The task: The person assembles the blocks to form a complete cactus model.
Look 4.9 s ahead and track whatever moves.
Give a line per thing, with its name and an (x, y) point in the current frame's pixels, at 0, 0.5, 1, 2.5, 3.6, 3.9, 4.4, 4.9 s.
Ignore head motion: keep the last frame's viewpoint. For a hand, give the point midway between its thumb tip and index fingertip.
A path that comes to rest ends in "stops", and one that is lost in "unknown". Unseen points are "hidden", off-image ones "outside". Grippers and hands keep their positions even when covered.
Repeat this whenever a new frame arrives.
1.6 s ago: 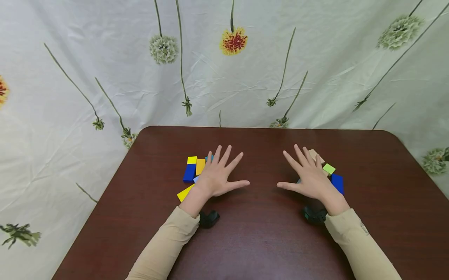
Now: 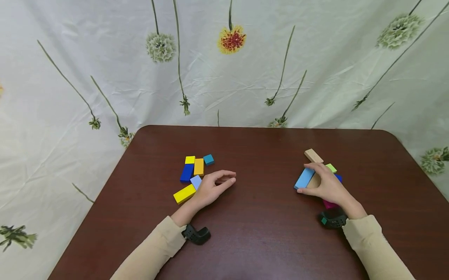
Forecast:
long light blue block: (304, 179) (303, 179) (287, 184) (259, 204) (259, 213) stops
left hand: (226, 177) (225, 177) (231, 183) (247, 216) (248, 223) stops
right hand: (292, 177) (291, 177) (276, 182) (249, 205) (253, 220) (253, 218) (260, 208) (298, 174)

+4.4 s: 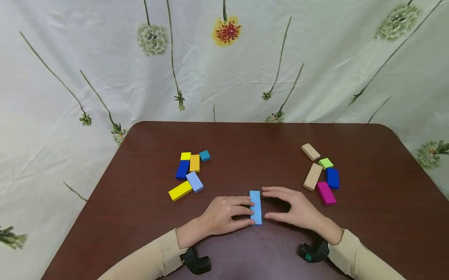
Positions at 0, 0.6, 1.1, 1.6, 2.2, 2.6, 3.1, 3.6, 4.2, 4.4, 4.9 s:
long natural wood block: (312, 177) (312, 177) (312, 177) (312, 177) (312, 177) (313, 177) (313, 177) (311, 176) (283, 172) (275, 172) (267, 170)
right hand: (257, 204) (295, 170) (302, 171) (304, 173) (304, 175) (303, 176) (303, 177) (298, 175) (271, 173) (264, 173) (255, 172)

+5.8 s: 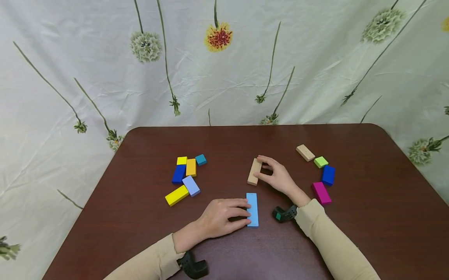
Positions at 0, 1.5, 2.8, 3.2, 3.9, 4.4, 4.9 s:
long natural wood block: (255, 171) (250, 179) stops
left hand: (241, 219) (242, 218) (243, 211) (243, 204) unknown
right hand: (247, 166) (241, 174) (246, 171) (256, 172) (286, 179) (303, 180) (310, 174)

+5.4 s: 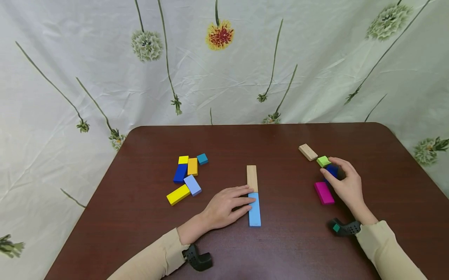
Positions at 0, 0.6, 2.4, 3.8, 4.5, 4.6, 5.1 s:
small lime green block: (323, 161) (324, 161) (301, 151) (256, 157) (252, 157) stops
right hand: (316, 164) (314, 158) (292, 151) (247, 155) (243, 156) stops

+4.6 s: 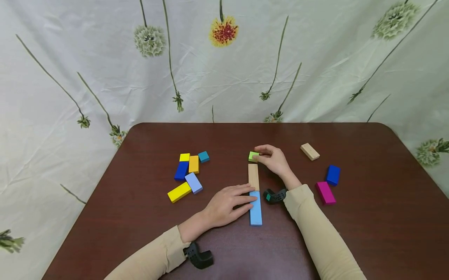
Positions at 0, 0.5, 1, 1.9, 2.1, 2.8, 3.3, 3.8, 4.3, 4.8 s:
right hand: (246, 153) (245, 155) (245, 156) (245, 156) (245, 157) (255, 151) (275, 144) (292, 140) (301, 141) (302, 145)

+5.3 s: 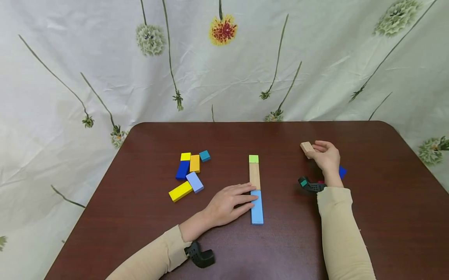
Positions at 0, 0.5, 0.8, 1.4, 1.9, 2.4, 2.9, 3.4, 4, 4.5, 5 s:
short natural wood block: (309, 150) (293, 150) (286, 151) (271, 165) (270, 167) (269, 166) (270, 169) stops
right hand: (302, 146) (287, 146) (278, 150) (263, 164) (261, 166) (266, 166) (266, 169) (266, 169) (271, 164) (292, 157) (313, 159)

